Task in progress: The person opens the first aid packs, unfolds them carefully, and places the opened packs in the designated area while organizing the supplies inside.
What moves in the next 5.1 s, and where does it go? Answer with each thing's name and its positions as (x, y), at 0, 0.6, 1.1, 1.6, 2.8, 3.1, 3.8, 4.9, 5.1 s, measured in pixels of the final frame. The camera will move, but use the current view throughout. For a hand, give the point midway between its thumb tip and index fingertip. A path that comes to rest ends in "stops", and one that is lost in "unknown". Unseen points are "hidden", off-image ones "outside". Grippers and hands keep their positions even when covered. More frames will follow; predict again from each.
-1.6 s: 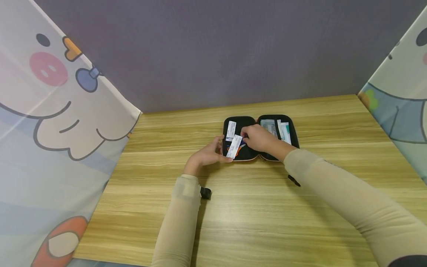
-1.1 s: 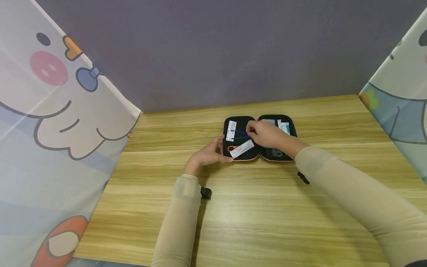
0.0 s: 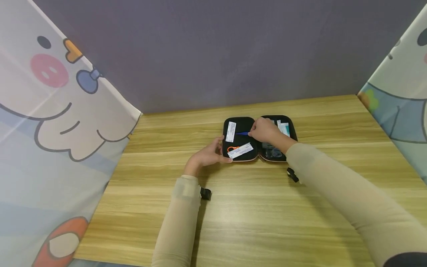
blue plastic tweezers: (242, 133) (238, 134) (242, 132) (248, 143) (234, 137) (235, 136) (236, 134) stops
white wrapped bandage: (231, 132) (229, 132) (231, 131) (236, 148) stops

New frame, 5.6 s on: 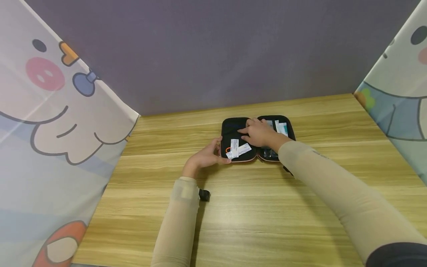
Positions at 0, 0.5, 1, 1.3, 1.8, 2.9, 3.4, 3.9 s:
white wrapped bandage: (234, 148) (234, 148) (234, 150) (235, 150) (239, 153) (239, 154) (239, 150) (238, 134)
right hand: (239, 136) (239, 134) (233, 149) (235, 149) (239, 152) (242, 155) (241, 147) (241, 131)

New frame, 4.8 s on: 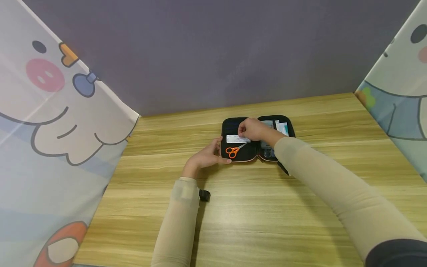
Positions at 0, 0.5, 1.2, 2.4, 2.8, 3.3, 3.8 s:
white wrapped bandage: (238, 139) (235, 141) (235, 144) (238, 151) (239, 153) (240, 153) hidden
right hand: (240, 137) (240, 139) (240, 144) stops

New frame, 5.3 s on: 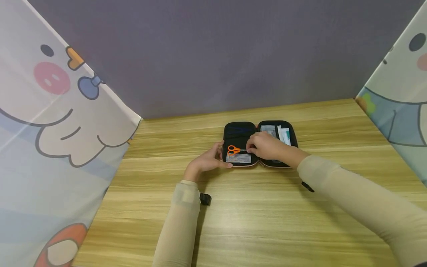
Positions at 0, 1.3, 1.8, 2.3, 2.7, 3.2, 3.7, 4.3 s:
small orange-handled scissors: (237, 151) (236, 134) (235, 132) (238, 137) (238, 138) (234, 137) stops
right hand: (249, 153) (246, 137) (245, 134) (247, 133) (249, 136) (239, 143) (242, 141) (239, 142)

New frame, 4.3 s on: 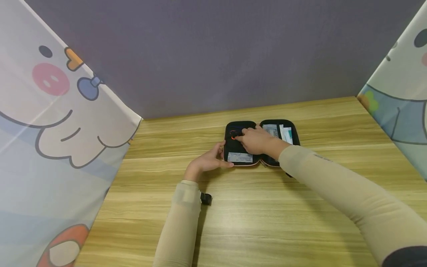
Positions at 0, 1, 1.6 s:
right hand: (239, 142) (268, 127) (295, 151)

